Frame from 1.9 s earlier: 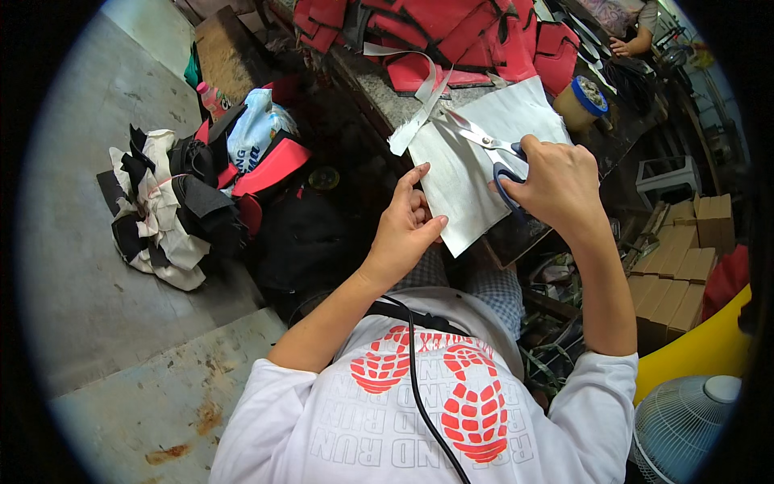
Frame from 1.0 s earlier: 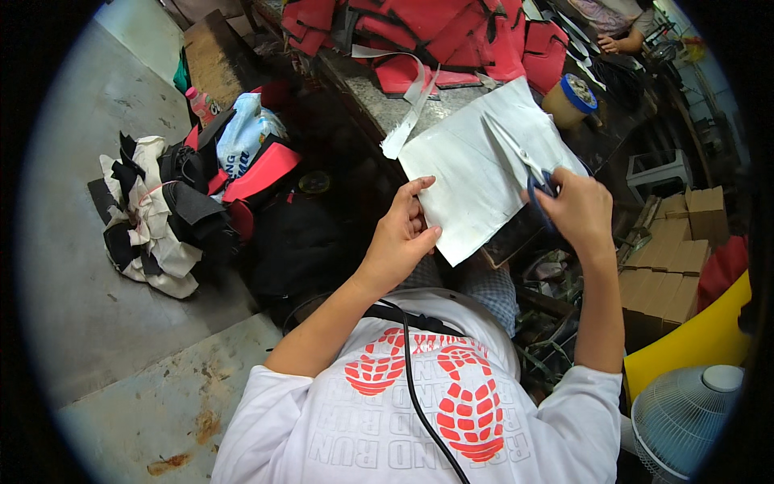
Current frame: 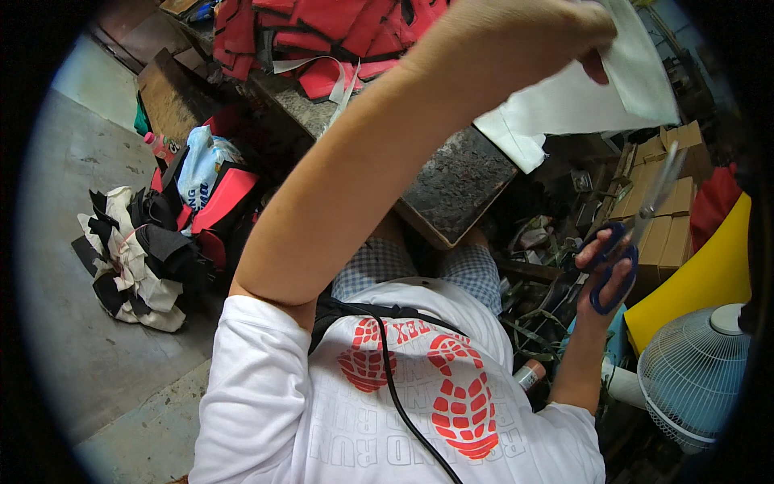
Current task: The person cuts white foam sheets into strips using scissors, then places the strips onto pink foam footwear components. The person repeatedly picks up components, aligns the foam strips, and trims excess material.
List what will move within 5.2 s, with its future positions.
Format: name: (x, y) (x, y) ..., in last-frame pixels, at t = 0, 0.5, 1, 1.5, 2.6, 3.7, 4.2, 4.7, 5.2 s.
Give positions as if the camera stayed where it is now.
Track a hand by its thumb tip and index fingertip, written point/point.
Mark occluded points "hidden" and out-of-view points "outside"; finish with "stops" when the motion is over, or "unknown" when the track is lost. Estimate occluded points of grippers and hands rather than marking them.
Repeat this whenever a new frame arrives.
blue-handled scissors: (636, 227) (497, 273) (464, 260) (466, 262) (452, 243) (450, 247) (451, 245) (449, 241) (443, 221)
large white foam sheet: (599, 91) (466, 142) (469, 148) (468, 149) (476, 147) (459, 148) (457, 150) (455, 151) (457, 139)
left hand: (599, 29)/outside (411, 179)/(412, 140) (436, 209)/(417, 148) (437, 212)/(414, 147) (431, 205)/(399, 148) (421, 198)/(391, 151) (423, 203)/(391, 153) (420, 202)/(390, 153) (423, 213)/(398, 158)
right hand: (632, 263)/(606, 229) (504, 299)/(494, 298) (465, 284)/(458, 290) (478, 280)/(465, 301) (460, 255)/(451, 281) (449, 245)/(445, 271) (455, 242)/(445, 271) (461, 241)/(448, 276) (452, 211)/(438, 250)

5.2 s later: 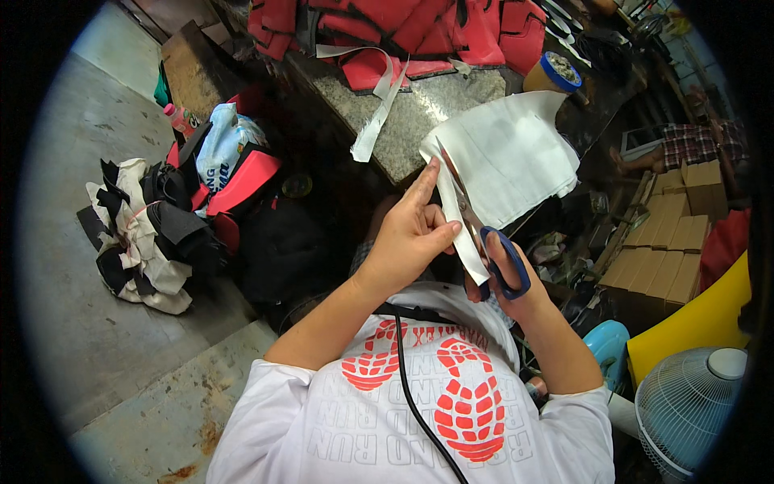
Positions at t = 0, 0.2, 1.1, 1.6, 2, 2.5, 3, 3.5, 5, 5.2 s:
blue-handled scissors: (479, 237) (470, 226) (499, 260) (511, 272) (513, 316) (492, 299) (496, 305) (491, 301) (473, 258) (472, 256)
large white foam sheet: (505, 157) (500, 155) (492, 168) (492, 168) (495, 172) (494, 175) (492, 175) (493, 177) (493, 173) (492, 170)
white foam strip: (457, 227) (449, 219) (388, 74) stops
left hand: (460, 226)/(438, 165) (451, 225)/(430, 165) (376, 86)/(380, 83) (424, 242)/(414, 196) (452, 241)/(450, 191) (461, 251)/(433, 176) (460, 247)/(427, 175) (460, 241)/(430, 174) (454, 250)/(419, 182) (453, 249)/(416, 180)
right hand: (491, 230)/(469, 265) (487, 220)/(465, 257) (543, 275)/(483, 304) (527, 288)/(503, 306) (533, 340)/(511, 344) (489, 325)/(492, 329) (493, 329)/(497, 338) (487, 317)/(489, 330) (479, 262)/(471, 288) (475, 259)/(464, 284)

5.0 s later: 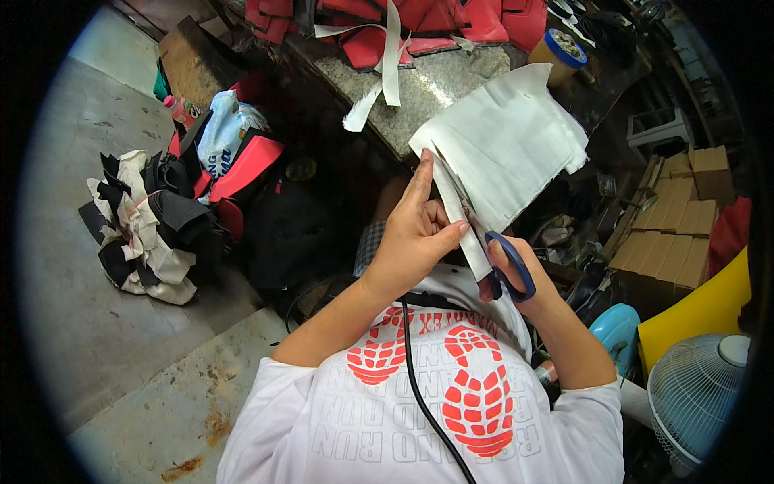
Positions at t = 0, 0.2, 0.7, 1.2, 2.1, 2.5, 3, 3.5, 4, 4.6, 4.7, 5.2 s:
blue-handled scissors: (484, 235) (482, 232) (475, 216) (471, 215) (522, 228) (521, 249) (521, 255) (510, 288) (505, 285) (501, 270) (501, 268) (504, 276)
large white foam sheet: (502, 145) (501, 143) (500, 135) (489, 142) (489, 142) (489, 142) (490, 155) (499, 149) (501, 156) stops
white foam strip: (457, 218) (455, 216) (437, 220) (412, 220) (392, 54) stops
left hand: (464, 227)/(425, 159) (462, 225)/(423, 156) (443, 241)/(419, 162) (420, 240)/(402, 158) (380, 49)/(378, 31) (448, 251)/(443, 181) (459, 229)/(460, 195) (473, 228)/(455, 155) (476, 233)/(455, 152) (472, 236)/(447, 158) (470, 232)/(439, 155) (471, 231)/(436, 151)
right hand: (490, 237)/(482, 266) (486, 235)/(475, 262) (490, 206)/(472, 246) (496, 214)/(472, 261) (533, 246)/(512, 270) (531, 260)/(515, 285) (533, 270)/(515, 291) (512, 320)/(509, 323) (502, 313)/(505, 318) (504, 290)/(496, 302) (509, 295)/(499, 302) (513, 300)/(506, 315)

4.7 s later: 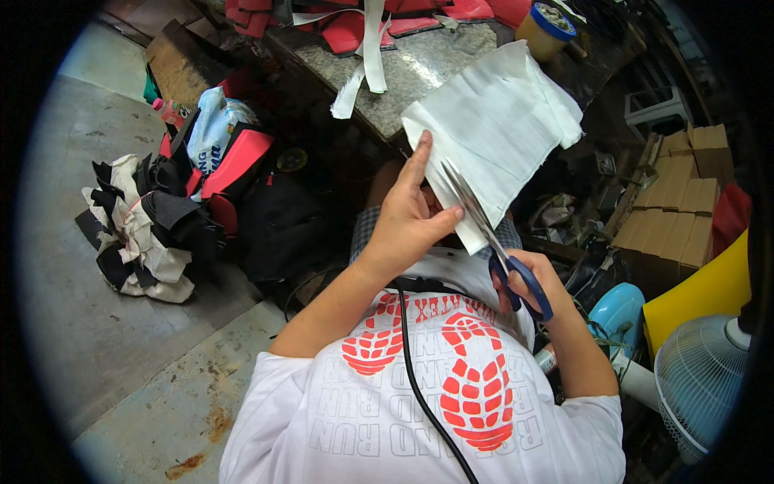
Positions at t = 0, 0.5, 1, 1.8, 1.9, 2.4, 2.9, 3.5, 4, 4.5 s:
blue-handled scissors: (497, 248) (500, 256) (495, 256) (474, 227) (472, 227) (471, 203) (524, 222) (530, 237) (525, 244) (517, 274)
white foam strip: hidden hidden (457, 215) (441, 214) (440, 215) (424, 225) (399, 73) stops
left hand: (462, 211)/(426, 135) (462, 210)/(423, 130) (447, 196)/(405, 130) (445, 212)/(380, 139) (443, 212)/(376, 140) (424, 243)/(395, 141) (369, 59)/(372, 31) (436, 169)/(430, 114) (453, 195)/(456, 140) (476, 211)/(454, 132)
right hand: (506, 275)/(497, 283) (510, 281)/(505, 296) (498, 271)/(492, 285) (476, 239)/(483, 264) (474, 233)/(480, 261) (495, 206)/(477, 252) (564, 239)/(513, 271) (571, 260)/(520, 286) (546, 261)/(519, 286) (521, 306)/(518, 307)

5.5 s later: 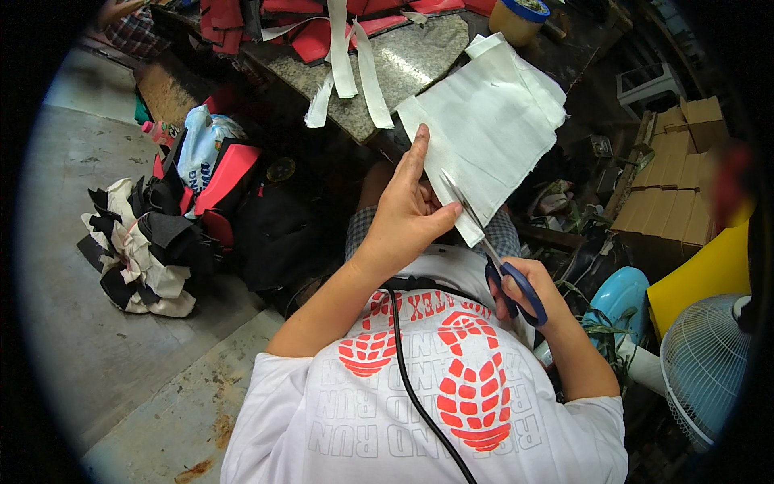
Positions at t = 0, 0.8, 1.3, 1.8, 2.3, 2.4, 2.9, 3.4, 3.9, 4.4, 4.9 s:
blue-handled scissors: (495, 257) (493, 257) (475, 239) (462, 223) (446, 197) (445, 194) (488, 222) (542, 146) (542, 70) (538, 68) (544, 65)
large white foam sheet: (480, 131) (468, 133) (468, 137) (464, 131) (464, 123) (464, 128) (464, 128) (464, 128) (474, 137) (464, 132) (473, 138)
white foam strip: hidden hidden (437, 206) (429, 206) (423, 207) (419, 212) (358, 52) (364, 22) stops
left hand: (454, 203)/(417, 131) (437, 194)/(387, 125) (447, 211)/(398, 136) (442, 217)/(393, 139) (438, 227)/(390, 141) (430, 241)/(397, 149) (351, 63)/(347, 47) (404, 117)/(393, 93) (406, 100)/(409, 95) (401, 60)/(414, 47) (419, 105)/(420, 72)
right hand: (493, 281)/(497, 294) (512, 271)/(503, 299) (486, 257)/(482, 283) (475, 237)/(475, 262) (469, 203)/(463, 243) (469, 194)/(460, 237) (528, 243)/(490, 276) (529, 167)/(548, 180) (537, 99)/(556, 90) (549, 91)/(556, 78) (555, 89)/(563, 75)

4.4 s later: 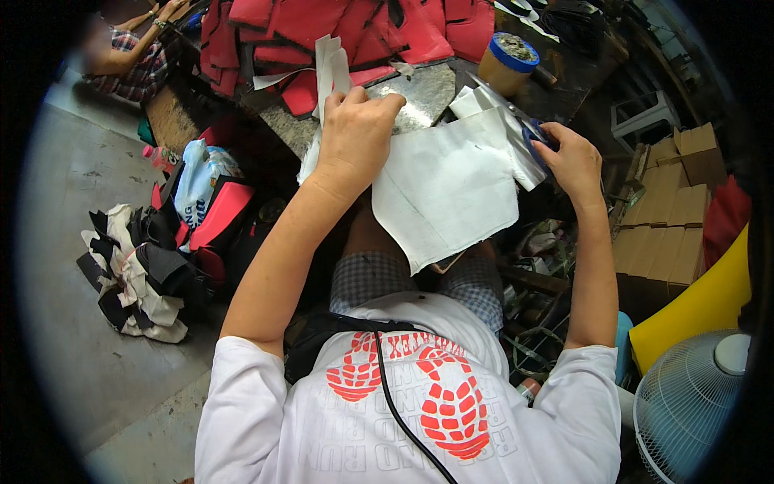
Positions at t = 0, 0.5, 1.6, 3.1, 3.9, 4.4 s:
blue-handled scissors: (522, 122) (529, 118) (537, 94) stops
yellowish glue jar: (505, 68) (505, 68) (505, 68) hidden (489, 58) (491, 64)
blue jar lid: (514, 51) (514, 51) (514, 51) hidden (478, 28) (514, 37)
left hand: (385, 117)/(399, 104) (398, 168)/(401, 136) (514, 177)/(515, 139) (524, 46)/(501, 41) (493, 4)/(483, 23) (531, 22)/(484, 15)
right hand: (534, 143)/(543, 128) (541, 140)/(550, 124) (538, 70)/(560, 46) (463, 67)/(503, 47) (488, 67)/(493, 32) (513, 82)/(531, 62)

